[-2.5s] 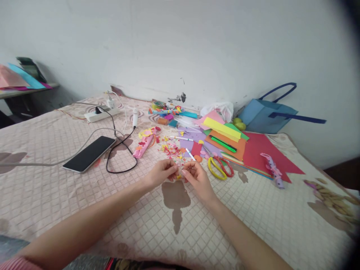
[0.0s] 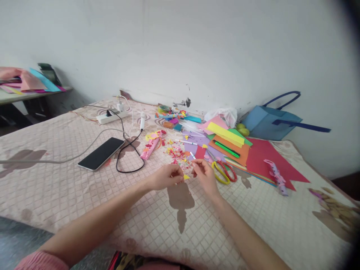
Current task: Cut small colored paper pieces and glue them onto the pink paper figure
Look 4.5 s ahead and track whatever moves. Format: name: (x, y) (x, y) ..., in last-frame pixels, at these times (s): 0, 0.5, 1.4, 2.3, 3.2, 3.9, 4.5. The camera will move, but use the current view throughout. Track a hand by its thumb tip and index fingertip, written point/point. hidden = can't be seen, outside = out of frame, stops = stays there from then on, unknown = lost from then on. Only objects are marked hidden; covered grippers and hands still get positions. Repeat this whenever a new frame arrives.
small yellow paper piece: (186, 177) (139, 167) (130, 168) (188, 156) (192, 171) stops
left hand: (184, 180)/(182, 182) (135, 169)/(135, 173) (128, 171)/(128, 175) (187, 160)/(184, 162) (193, 174)/(189, 175) stops
right hand: (194, 164)/(192, 163) (149, 158)/(150, 157) (142, 167)/(142, 169) (201, 169)/(201, 158) (194, 170)/(194, 174) (191, 172)/(192, 174) (192, 173)/(191, 173)

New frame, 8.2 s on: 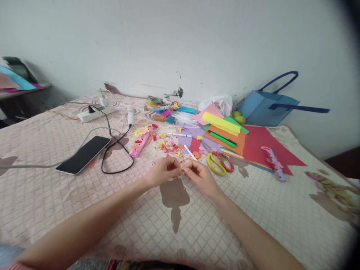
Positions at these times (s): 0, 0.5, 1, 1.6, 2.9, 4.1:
white glue pen: (190, 153) (190, 153) (190, 153) (185, 131) (183, 134) (183, 134)
scissors with yellow and red handles: (216, 160) (216, 160) (216, 160) (216, 160) (220, 155) (198, 160)
left hand: (184, 171)/(179, 173) (185, 170)/(180, 173) (182, 163)/(177, 165) (182, 163)/(177, 166) (178, 158)/(174, 160) (185, 170)/(181, 171)
right hand: (185, 169)/(186, 174) (185, 168)/(186, 176) (210, 156)/(210, 156) (195, 139)/(195, 140) (217, 156)/(223, 159) (184, 167)/(190, 165)

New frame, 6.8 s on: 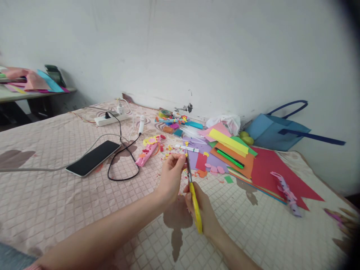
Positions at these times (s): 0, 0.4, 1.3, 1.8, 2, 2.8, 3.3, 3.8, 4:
right hand: (184, 192)/(186, 196) (183, 192)/(187, 196) (183, 194)/(186, 197) (183, 195)/(187, 198) (183, 196)/(188, 199) (187, 192)/(191, 199) stops

